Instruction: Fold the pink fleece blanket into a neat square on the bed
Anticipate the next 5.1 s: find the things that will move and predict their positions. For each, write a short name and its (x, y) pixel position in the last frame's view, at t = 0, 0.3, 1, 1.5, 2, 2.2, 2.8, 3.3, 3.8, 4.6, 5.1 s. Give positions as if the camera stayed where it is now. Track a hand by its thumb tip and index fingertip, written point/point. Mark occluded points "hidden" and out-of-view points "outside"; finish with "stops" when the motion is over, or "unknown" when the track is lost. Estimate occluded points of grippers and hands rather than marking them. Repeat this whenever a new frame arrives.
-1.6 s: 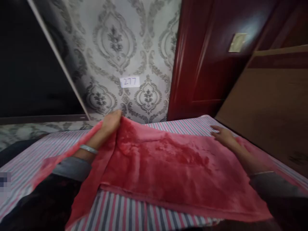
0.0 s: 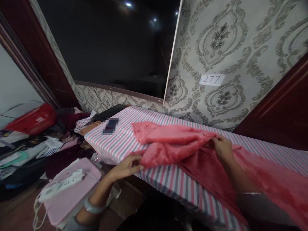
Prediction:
pink fleece blanket: (219, 167) (215, 170) (222, 162) (235, 159) (232, 158) (233, 149) (191, 145) (190, 148) (207, 148) (221, 158) (221, 160)
left hand: (145, 165)/(145, 164) (152, 156)/(151, 157) (149, 108)/(146, 109) (150, 59)/(143, 61) (147, 51)/(143, 56) (140, 34)/(132, 38) (139, 98)/(137, 99) (143, 110)/(141, 112) (134, 125)/(131, 127) (128, 134)/(124, 135) (126, 136)/(123, 142)
right hand: (207, 135)/(209, 136) (206, 137)/(208, 139) (220, 123)/(218, 125) (239, 108)/(237, 107) (244, 110)/(241, 108) (244, 101)/(242, 100) (182, 114)/(181, 115) (181, 121)/(180, 119) (188, 164)/(188, 153) (244, 189)/(227, 177) (201, 178)/(196, 169)

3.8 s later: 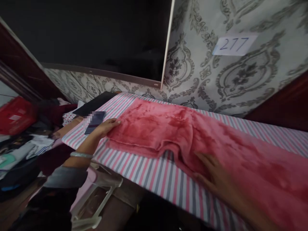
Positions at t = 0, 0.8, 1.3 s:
pink fleece blanket: (221, 151) (245, 167) (243, 169)
left hand: (124, 122)/(120, 124) (116, 136)/(111, 137) (113, 138)/(110, 145)
right hand: (195, 169)/(194, 153) (267, 200)/(244, 184) (211, 187)/(203, 174)

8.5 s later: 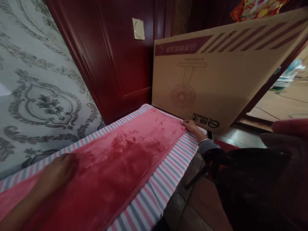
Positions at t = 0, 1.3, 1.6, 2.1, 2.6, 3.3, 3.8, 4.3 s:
pink fleece blanket: (91, 176) (72, 218) (82, 201) (93, 186) (96, 170) (119, 158) (122, 143) (133, 154)
left hand: (81, 167)/(84, 166) (126, 197)/(127, 196) (139, 184)/(141, 170) (142, 178)/(146, 166) (142, 139)/(142, 131) (143, 123)/(141, 119) (160, 119)/(159, 115) (152, 120)/(150, 116)
right hand: (180, 121)/(181, 123) (189, 123)/(187, 120) (186, 123)/(185, 120) (187, 123)/(185, 121) (186, 123)/(185, 121) (187, 123)/(186, 121) stops

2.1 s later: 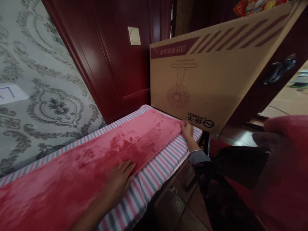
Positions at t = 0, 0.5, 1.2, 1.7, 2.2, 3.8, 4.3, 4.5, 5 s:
pink fleece blanket: (82, 175) (88, 164) (110, 156) (115, 143) (123, 154) (47, 212) (21, 227) stops
left hand: (131, 174)/(137, 164) (136, 139)/(138, 132) (139, 124)/(139, 120) (156, 120)/(156, 116) (148, 121)/(147, 118) outside/(63, 225) outside unknown
right hand: (182, 124)/(181, 122) (181, 124)/(181, 123) (182, 124)/(182, 122) (181, 125)/(182, 121) (182, 125)/(183, 121) (184, 130)/(185, 126) (171, 156)/(170, 148) (180, 145)/(183, 137) (184, 142)/(186, 137)

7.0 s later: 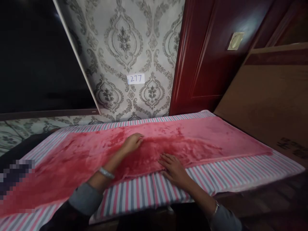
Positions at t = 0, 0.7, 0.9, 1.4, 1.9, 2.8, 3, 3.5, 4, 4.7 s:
pink fleece blanket: (144, 146) (148, 146) (148, 145) (150, 148) (153, 145) (148, 148) (148, 148) (153, 147) (151, 149) (153, 150)
left hand: (141, 139)/(144, 137) (147, 123)/(146, 125) (145, 122)/(146, 123) (167, 122)/(165, 122) (172, 118)/(170, 120) (134, 128)/(135, 127) (120, 129)/(121, 130) (121, 125)/(122, 126) (120, 127)/(120, 128) (112, 129)/(110, 131)
right hand: (161, 170)/(157, 161) (161, 173)/(157, 161) (161, 173)/(157, 161) (161, 173)/(156, 159) (177, 161)/(174, 148) (183, 164)/(179, 152) (183, 164)/(180, 152) (147, 175)/(143, 161) stops

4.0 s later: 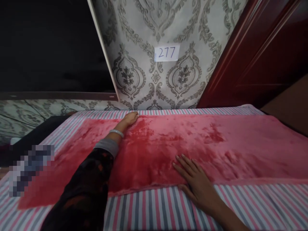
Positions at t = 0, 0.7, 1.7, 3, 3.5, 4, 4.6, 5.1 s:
pink fleece blanket: (173, 144) (175, 146) (175, 148) (177, 144) (177, 144) (177, 144) (177, 144) (181, 147)
left hand: (138, 115)/(137, 117) (129, 117)/(126, 118) (109, 120)/(108, 121) (133, 189)/(137, 169) (152, 198)/(154, 176) (120, 179)/(114, 164) (61, 194)/(53, 182) (40, 196)/(26, 194)
right hand: (178, 182)/(172, 164) (179, 183)/(173, 165) (179, 184)/(173, 167) (159, 191)/(150, 173) (175, 186)/(168, 169) stops

